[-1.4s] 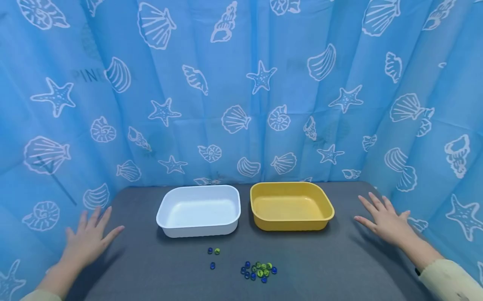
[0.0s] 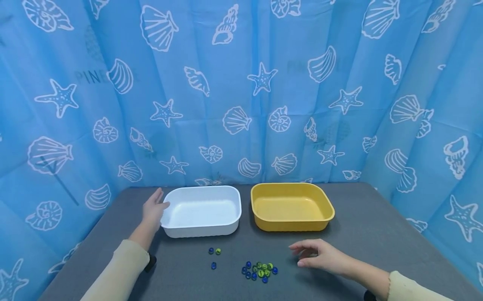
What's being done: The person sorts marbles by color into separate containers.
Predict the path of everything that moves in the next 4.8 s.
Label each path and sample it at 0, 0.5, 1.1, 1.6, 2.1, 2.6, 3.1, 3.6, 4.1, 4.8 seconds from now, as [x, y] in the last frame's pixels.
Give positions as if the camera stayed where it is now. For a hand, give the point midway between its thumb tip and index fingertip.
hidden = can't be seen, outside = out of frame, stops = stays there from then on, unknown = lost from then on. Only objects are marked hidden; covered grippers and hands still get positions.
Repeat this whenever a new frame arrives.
right hand: [298, 254] [284, 265] [280, 267] [280, 268] [278, 269] [279, 269] stops

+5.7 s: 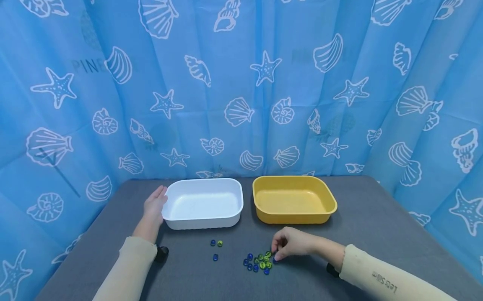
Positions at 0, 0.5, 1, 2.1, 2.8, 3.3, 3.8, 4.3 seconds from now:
green glass marble: [269, 253] [267, 254] [267, 254] [251, 226] [226, 194] [215, 199] [214, 207] [213, 211]
right hand: [279, 256] [271, 252] [271, 252] [255, 227] [230, 195] [218, 200] [218, 206] [220, 196]

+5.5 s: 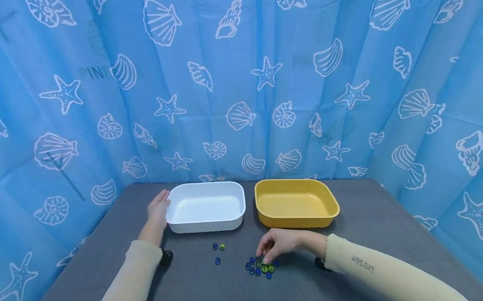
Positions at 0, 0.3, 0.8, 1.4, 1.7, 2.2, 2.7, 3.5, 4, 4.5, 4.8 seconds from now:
green glass marble: [263, 261] [262, 260] [261, 260] [260, 258] [256, 248] [250, 227] [239, 208] [222, 200] [217, 204] [216, 211] [214, 214]
right hand: [265, 258] [267, 260] [266, 260] [264, 257] [259, 248] [253, 226] [242, 208] [226, 200] [221, 205] stops

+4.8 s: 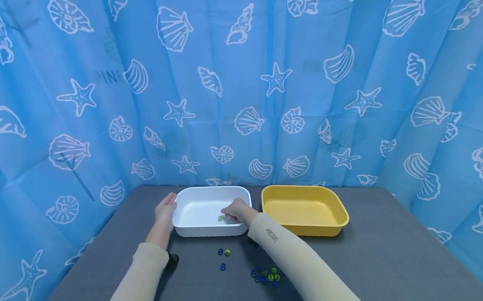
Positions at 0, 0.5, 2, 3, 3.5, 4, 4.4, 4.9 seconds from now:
green glass marble: [227, 252] [227, 252] [227, 252] [232, 244] [232, 226] [231, 211] [228, 205] [225, 203]
right hand: [228, 212] [226, 206] [231, 253] [236, 247] [236, 228] [234, 213] [231, 207] [228, 205]

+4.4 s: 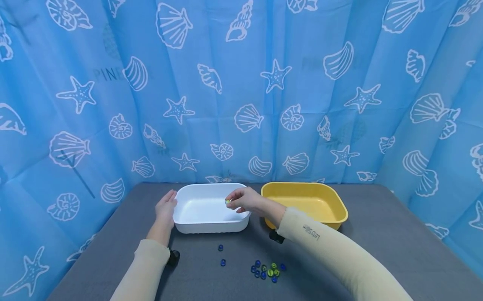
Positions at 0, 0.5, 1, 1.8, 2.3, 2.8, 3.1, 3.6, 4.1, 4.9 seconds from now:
green glass marble: [228, 201] [225, 200] [223, 206] [217, 201] stops
green glass marble: [274, 266] [274, 266] [274, 266] [274, 266] [274, 266] [274, 266] [274, 266] [274, 266] [273, 265] [264, 246]
right hand: [231, 204] [228, 203] [226, 209] [227, 200] [244, 213] [268, 243] [278, 259] [279, 264] [278, 266] [267, 247]

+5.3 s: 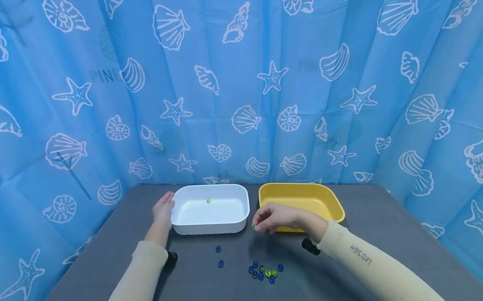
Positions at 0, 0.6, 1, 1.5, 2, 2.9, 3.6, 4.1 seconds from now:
green glass marble: [255, 227] [244, 207] [233, 201] [217, 207] [217, 211] [218, 218] hidden hidden
right hand: [260, 229] [248, 209] [236, 203] [221, 209] [220, 213] [223, 201] [233, 213] [255, 238]

